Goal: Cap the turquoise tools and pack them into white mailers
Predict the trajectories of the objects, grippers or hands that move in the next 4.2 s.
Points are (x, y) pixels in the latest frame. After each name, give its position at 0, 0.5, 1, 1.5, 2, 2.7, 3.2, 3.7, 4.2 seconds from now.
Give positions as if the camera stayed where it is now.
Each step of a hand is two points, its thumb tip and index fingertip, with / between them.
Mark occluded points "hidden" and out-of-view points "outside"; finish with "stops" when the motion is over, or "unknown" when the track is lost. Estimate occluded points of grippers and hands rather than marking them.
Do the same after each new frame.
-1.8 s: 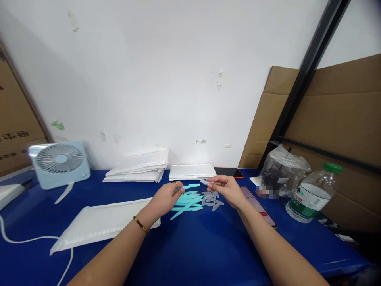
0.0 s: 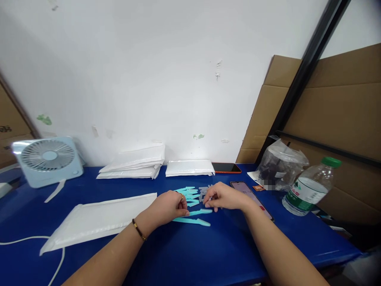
turquoise tool: hidden (190, 204) (191, 208) (194, 213) stops
left hand: (187, 212)/(185, 212) (180, 203)/(179, 207) (184, 209)/(183, 209) (184, 205)/(183, 204) (187, 211)/(187, 207) (191, 215)/(193, 213) (194, 209)/(190, 212) (186, 206)/(193, 203) (184, 207)/(187, 208)
right hand: (208, 204)/(206, 205) (210, 201)/(209, 202) (204, 207)/(203, 206) (205, 200)/(202, 200) (209, 203)/(209, 204) (206, 206)/(206, 205) (204, 208)/(204, 209) (223, 198)/(218, 193) (220, 201)/(220, 201)

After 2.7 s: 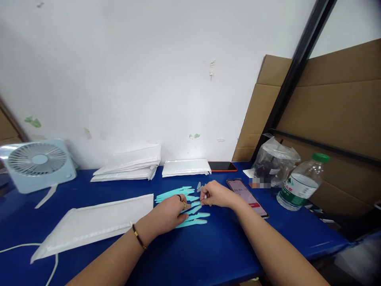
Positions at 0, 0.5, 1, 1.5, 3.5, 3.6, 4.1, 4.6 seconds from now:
left hand: (188, 215)/(190, 213) (191, 208)/(187, 212) (183, 206)/(189, 203) (181, 207)/(184, 208) unknown
right hand: (203, 205)/(203, 205) (201, 207)/(201, 208) (219, 196)/(214, 192) (216, 200)/(217, 200) (200, 201)/(198, 201) (202, 197)/(200, 198) (211, 192)/(208, 194) (205, 199)/(204, 200)

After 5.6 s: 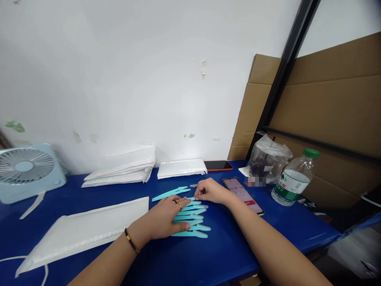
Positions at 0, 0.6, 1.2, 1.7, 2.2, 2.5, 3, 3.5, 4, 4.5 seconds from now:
left hand: (190, 227)/(193, 200) (189, 223)/(190, 198) (189, 227)/(191, 199) (189, 229)/(191, 199) (189, 221)/(188, 191) (186, 219)/(186, 193) (187, 221)/(186, 194) (188, 225)/(189, 197) (190, 229)/(191, 198) (188, 221)/(189, 192)
right hand: (198, 197)/(196, 197) (212, 187)/(207, 188) (206, 190)/(204, 188) (203, 192)/(201, 192) (213, 178)/(208, 178) (221, 185)/(213, 185) (215, 186)/(212, 182) (208, 188)/(206, 186) (198, 191)/(196, 191) (202, 182)/(198, 181)

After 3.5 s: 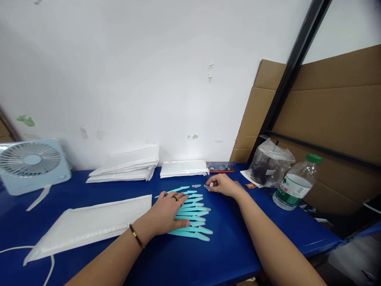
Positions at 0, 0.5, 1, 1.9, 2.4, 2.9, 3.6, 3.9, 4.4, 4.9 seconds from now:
white padded mailer: (89, 225) (89, 225) (89, 225) (89, 225) (89, 225) (89, 225) (89, 225) (89, 225) (89, 225) (133, 223)
bunch of turquoise tools: (189, 213) (189, 213) (189, 213) (189, 213) (191, 214) (191, 195) (208, 274) (231, 259) outside (260, 252)
left hand: (191, 224)/(192, 197) (192, 228)/(194, 198) (191, 220)/(192, 192) (190, 222)/(190, 192) (188, 219)/(188, 208) (190, 202)/(190, 200) (224, 272)/(205, 276) (227, 272)/(223, 251) (164, 283)/(177, 238) (145, 212)/(152, 196)
right hand: (210, 189)/(208, 187) (200, 192)/(198, 192) (204, 182)/(201, 182) (196, 189)/(193, 190) (200, 227)/(191, 209) (193, 201)/(192, 189) (208, 281)/(185, 259) (224, 275)/(213, 262) outside (223, 245)/(217, 229)

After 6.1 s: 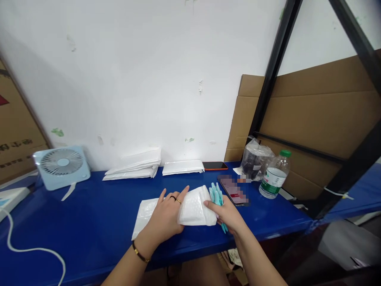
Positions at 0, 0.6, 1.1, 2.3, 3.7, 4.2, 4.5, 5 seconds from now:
white padded mailer: (173, 211) (178, 208) (172, 188) (169, 221) (177, 170) (179, 164) (183, 163) (183, 163)
white padded mailer: (135, 160) (135, 160) (135, 160) (135, 160) (135, 160) (135, 160) (135, 161) (119, 193)
bunch of turquoise tools: (218, 204) (220, 188) (184, 152) hidden hidden hidden hidden hidden
left hand: (181, 224)/(189, 188) (188, 212)/(195, 193) (181, 187)/(175, 169) (162, 254)/(177, 249) unknown
right hand: (207, 199)/(209, 201) (210, 179)/(205, 182) (170, 167)/(168, 152) (180, 243)/(178, 241) (169, 151)/(172, 154) (177, 165)/(176, 164) (158, 152)/(160, 156) (146, 183)/(135, 186)

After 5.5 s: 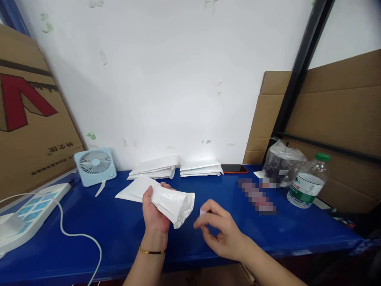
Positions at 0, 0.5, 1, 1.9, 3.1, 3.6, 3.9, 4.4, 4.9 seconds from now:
white padded mailer: (156, 198) (156, 190) (157, 181) (158, 174) (157, 178) (150, 179) (151, 171) (141, 203) (141, 203)
bunch of turquoise tools: hidden hidden hidden (205, 192) (212, 198) (200, 201) (207, 200) stops
left hand: (155, 187)/(161, 184) (159, 181)/(163, 178) (174, 178)/(174, 175) (175, 174)/(165, 168) (162, 176)/(164, 174) (143, 173)/(150, 169) (159, 182)/(152, 169) (190, 194)/(191, 182) (200, 198)/(198, 198)
right hand: (204, 228)/(193, 228) (199, 225)/(192, 208) (209, 195)/(200, 193) (213, 180)/(216, 189) (188, 198)/(185, 196) (210, 201)/(210, 196) (216, 182)/(212, 180) (214, 189)/(207, 190) (216, 189)/(214, 191)

